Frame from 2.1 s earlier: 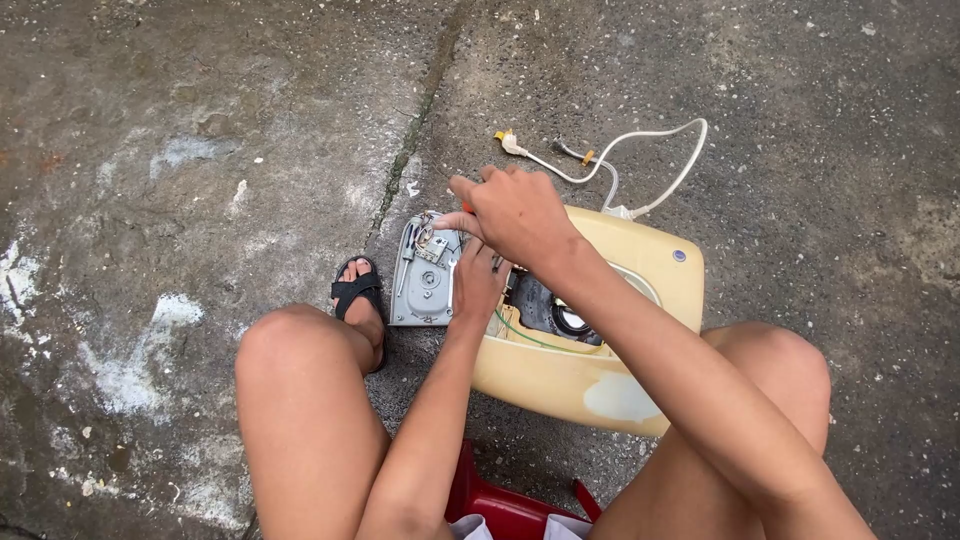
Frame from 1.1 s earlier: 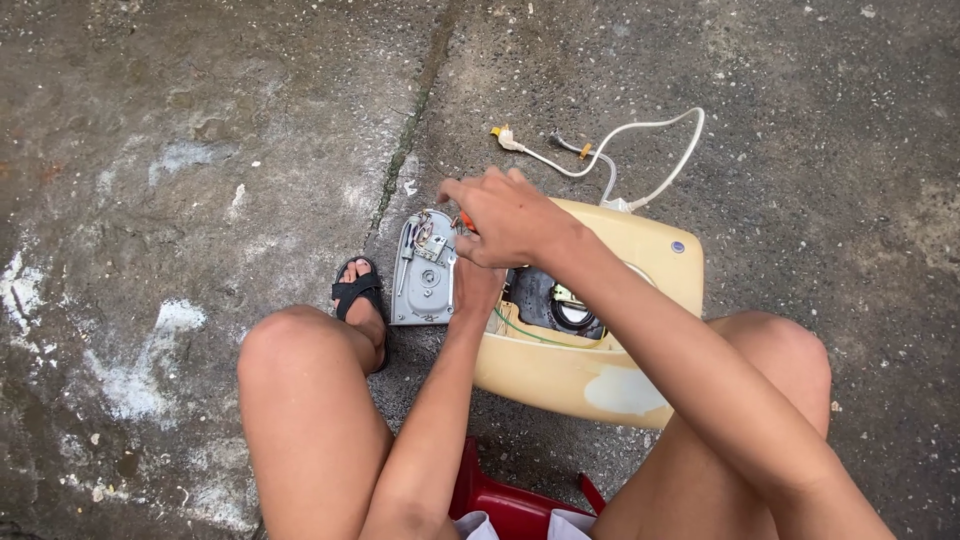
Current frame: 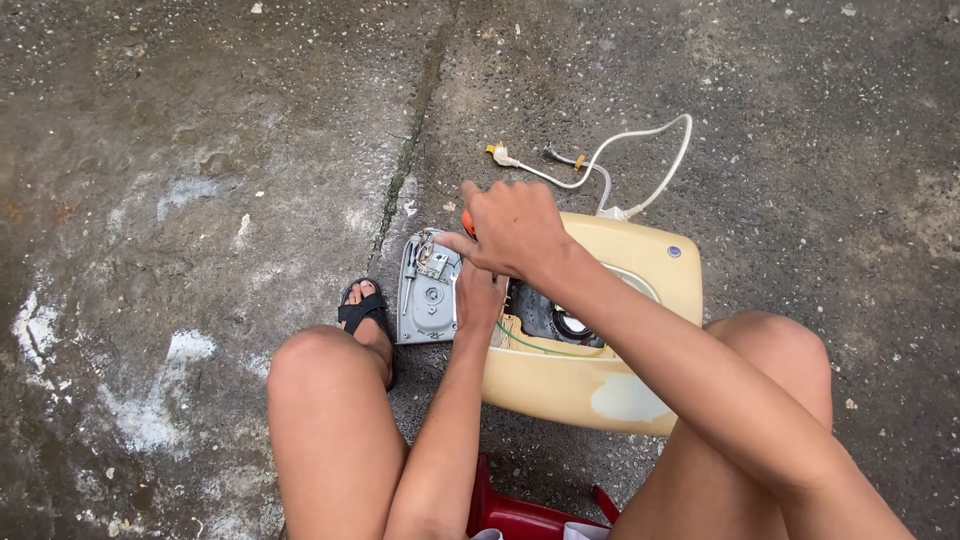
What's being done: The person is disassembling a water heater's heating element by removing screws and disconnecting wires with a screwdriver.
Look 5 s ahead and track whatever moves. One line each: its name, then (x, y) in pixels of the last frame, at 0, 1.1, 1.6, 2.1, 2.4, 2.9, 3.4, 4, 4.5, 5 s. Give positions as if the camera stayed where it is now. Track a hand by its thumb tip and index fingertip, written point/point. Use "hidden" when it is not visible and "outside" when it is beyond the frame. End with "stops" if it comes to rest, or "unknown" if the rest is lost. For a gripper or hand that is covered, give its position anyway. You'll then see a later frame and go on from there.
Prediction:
blue and orange screwdriver: (468, 224) (470, 219) (476, 219) (487, 216) (493, 213) (494, 223) (492, 225) (498, 225) (502, 228) (500, 217)
left hand: (498, 268)/(497, 258) (507, 264)/(500, 251) (512, 264)/(505, 255) stops
right hand: (448, 236)/(478, 212) (452, 236)/(481, 221) (468, 232)/(483, 202) (479, 232)/(485, 198) (467, 213)/(500, 201) (481, 233)/(478, 196) (482, 241)/(472, 195) (469, 232)/(492, 200) (473, 240)/(487, 204) (470, 219)/(496, 207)

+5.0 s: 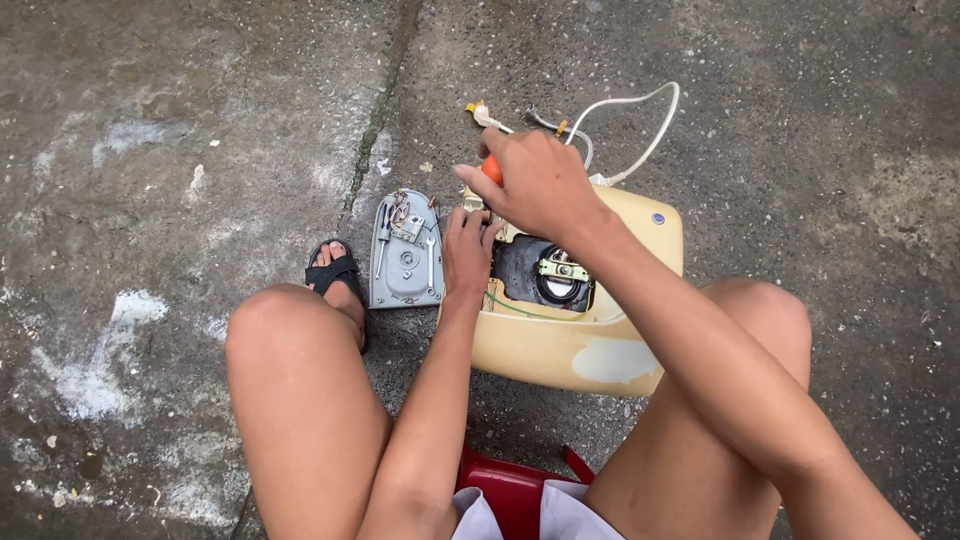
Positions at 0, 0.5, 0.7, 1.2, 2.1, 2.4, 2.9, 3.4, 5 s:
blue and orange screwdriver: (492, 171) (504, 178) (504, 180) (516, 180) (521, 195) (517, 201) (511, 195) (521, 195) (596, 136)
left hand: (501, 223)/(488, 222) (504, 223)/(490, 220) (504, 223)/(490, 220) (505, 223)/(491, 220) (508, 224)/(495, 220) (508, 224)/(496, 220) (508, 224)/(496, 221) (508, 224)/(496, 221) (490, 198)/(475, 195)
right hand: (461, 170)/(488, 161) (485, 170)/(504, 148) (493, 197)/(486, 137) (488, 189)/(486, 132) (512, 213)/(508, 99) (511, 150)/(545, 136) (512, 151)/(537, 135) (524, 195)/(525, 132) (607, 108)/(638, 90)

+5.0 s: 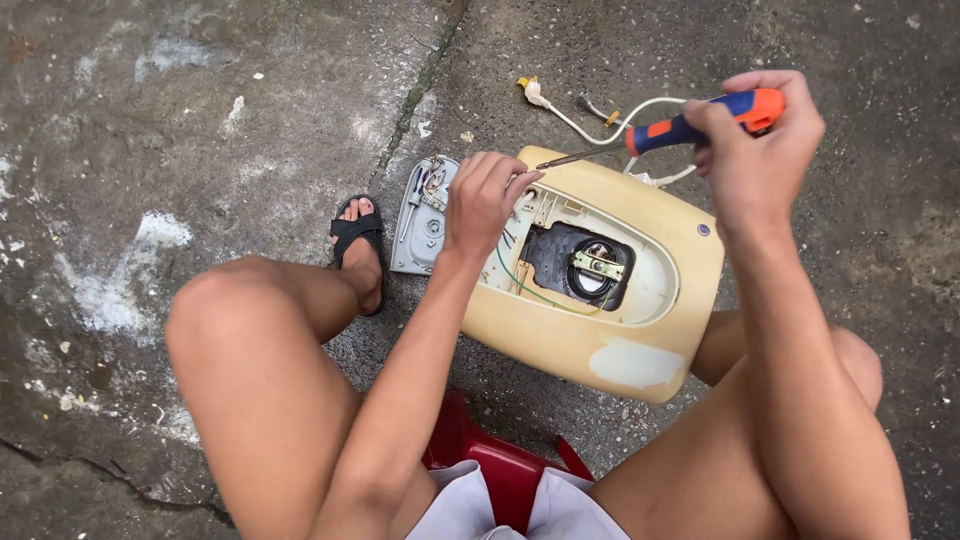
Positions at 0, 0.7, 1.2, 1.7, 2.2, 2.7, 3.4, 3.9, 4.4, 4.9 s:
blue and orange screwdriver: (672, 132) (757, 123) (762, 139) (767, 152) (790, 143) (788, 155) (506, 243) (415, 247) (426, 238) (431, 239)
small silver wrench: (456, 232) (456, 232) (456, 232) (456, 232) (456, 232) (456, 232) (456, 232) (456, 232) (456, 232) (495, 225)
left hand: (541, 178)/(526, 172) (433, 228)/(435, 222) (404, 261)/(407, 263) (433, 221)/(435, 215) (508, 269)/(498, 255) (440, 240)/(435, 236) (380, 217)/(377, 210) (424, 242)/(417, 241) stops
right hand: (691, 105)/(730, 90) (834, 120)/(819, 111) unknown

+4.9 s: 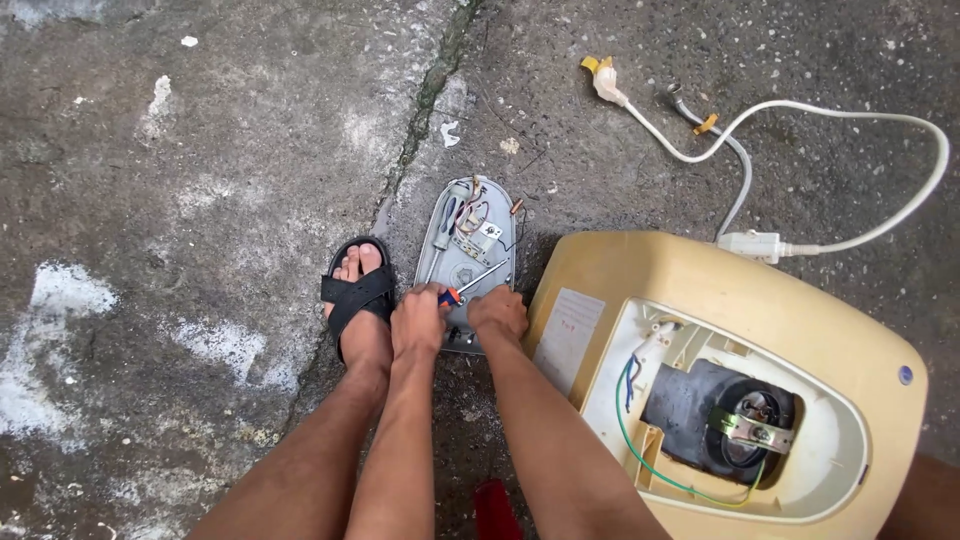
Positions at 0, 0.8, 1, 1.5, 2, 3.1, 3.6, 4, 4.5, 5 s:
small silver wrench: (577, 330) outside outside outside (894, 487) (819, 461) (817, 468) (847, 466) (850, 466) (861, 473)
left hand: (447, 307)/(444, 296) (851, 435)/(880, 431) (784, 529)/(807, 510) (701, 443)/(724, 414) (700, 488)/(724, 435) (694, 497)/(704, 434) (699, 496)/(696, 450) (774, 441)/(763, 438) (773, 440)/(771, 443) (785, 438)/(748, 412)
right hand: (482, 301)/(486, 308) outside outside (918, 489)/(912, 500) (876, 467)/(876, 476) (812, 455)/(812, 449) (804, 466)/(803, 457) (812, 468)/(815, 454) (821, 472)/(829, 468) (823, 482)/(829, 475)

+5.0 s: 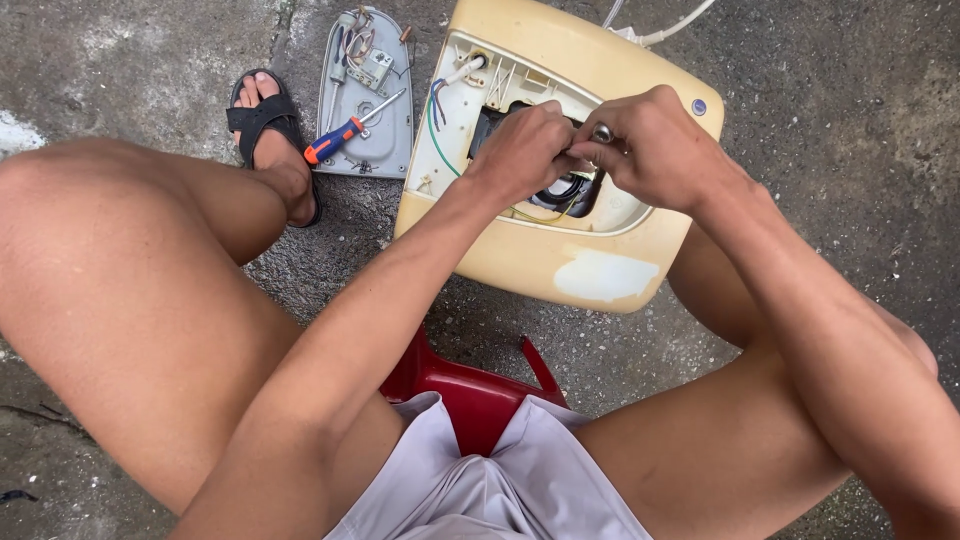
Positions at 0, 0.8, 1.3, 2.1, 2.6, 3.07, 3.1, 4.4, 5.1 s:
left hand: (590, 166)/(563, 152) (577, 147)/(555, 168) (577, 151)/(569, 157) (588, 155)/(572, 154) (571, 147)/(546, 160) (564, 145)/(552, 160) (565, 145)/(553, 159) (556, 157)/(547, 169) (568, 150)/(552, 155)
right hand: (574, 152)/(582, 150) (593, 133)/(581, 154) (589, 141)/(607, 126) (627, 89)/(604, 121) (626, 78)/(574, 150) (600, 68)/(580, 153) (601, 68)/(582, 153) (552, 107)/(577, 172) (616, 88)/(567, 133)

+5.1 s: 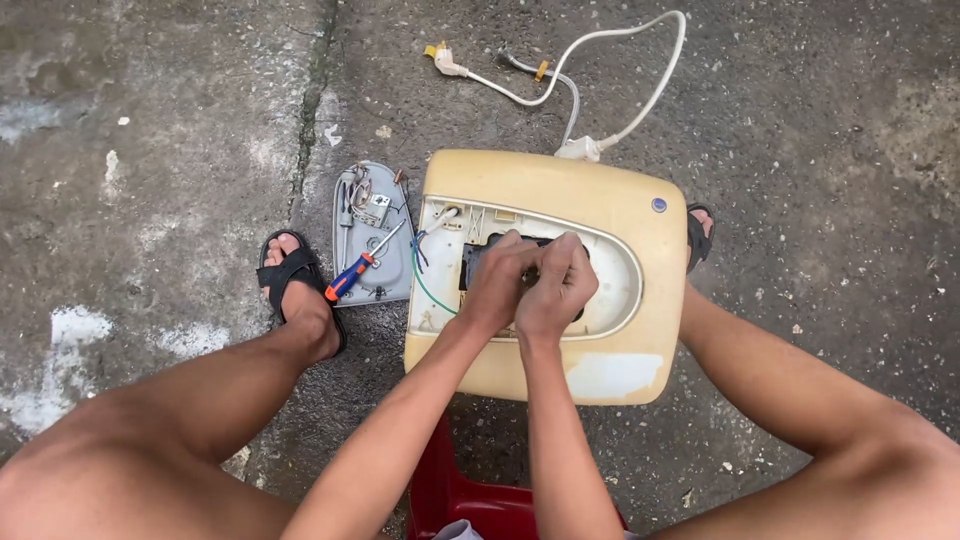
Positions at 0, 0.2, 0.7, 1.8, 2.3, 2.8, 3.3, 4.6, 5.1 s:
small silver wrench: hidden (549, 259) (554, 282) (576, 287) hidden hidden hidden (557, 262) (567, 272)
left hand: (548, 276)/(534, 286) (556, 281)/(543, 280) (570, 294)/(557, 276) (602, 268)/(589, 272) (593, 227)/(580, 216) (590, 237)/(551, 239) (558, 279)/(579, 299) (546, 286)/(537, 257) (540, 288)/(528, 259)
right hand: (569, 239)/(538, 277) (548, 262)/(549, 249) (568, 272)/(548, 269) (569, 238)/(580, 267) (575, 214)/(577, 271) (538, 236)/(570, 273) (523, 265)/(535, 251) (577, 267)/(589, 278) (576, 264)/(586, 282)

